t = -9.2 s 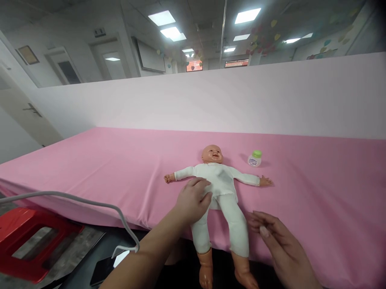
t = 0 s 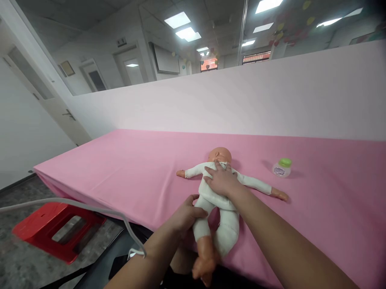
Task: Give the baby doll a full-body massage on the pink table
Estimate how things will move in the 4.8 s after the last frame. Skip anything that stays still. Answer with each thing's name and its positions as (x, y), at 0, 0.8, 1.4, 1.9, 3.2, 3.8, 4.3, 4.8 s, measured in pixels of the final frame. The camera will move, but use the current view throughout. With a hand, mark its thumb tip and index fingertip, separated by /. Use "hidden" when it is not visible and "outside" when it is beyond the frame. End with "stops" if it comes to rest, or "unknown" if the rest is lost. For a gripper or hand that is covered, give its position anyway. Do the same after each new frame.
left hand: (209, 215)/(204, 198) (206, 210)/(204, 204) (225, 226)/(224, 198) (228, 212)/(224, 189) (229, 190)/(223, 175) (228, 181)/(221, 167) (229, 175)/(223, 163) (226, 199)/(218, 177)

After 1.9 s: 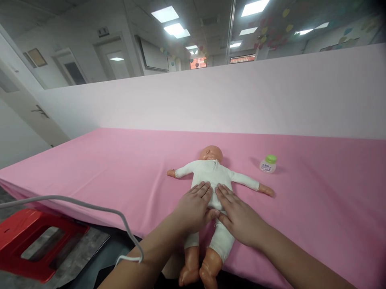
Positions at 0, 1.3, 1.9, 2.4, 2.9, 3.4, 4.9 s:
left hand: (220, 212)/(215, 188) (220, 189)/(214, 174) (219, 180)/(212, 166) (220, 173)/(214, 162) (217, 199)/(210, 177) (217, 228)/(212, 199) (216, 186)/(209, 172)
right hand: (216, 211)/(215, 189) (211, 197)/(214, 173) (212, 187)/(215, 166) (210, 181)/(214, 161) (221, 206)/(223, 177) (221, 232)/(218, 199) (212, 192)/(214, 173)

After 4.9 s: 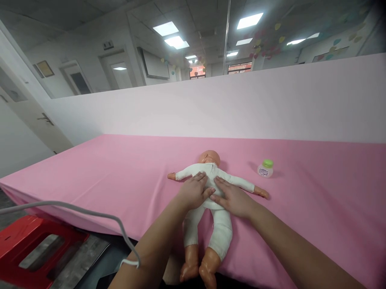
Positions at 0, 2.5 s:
right hand: (211, 197)/(214, 178) (210, 171)/(215, 166)

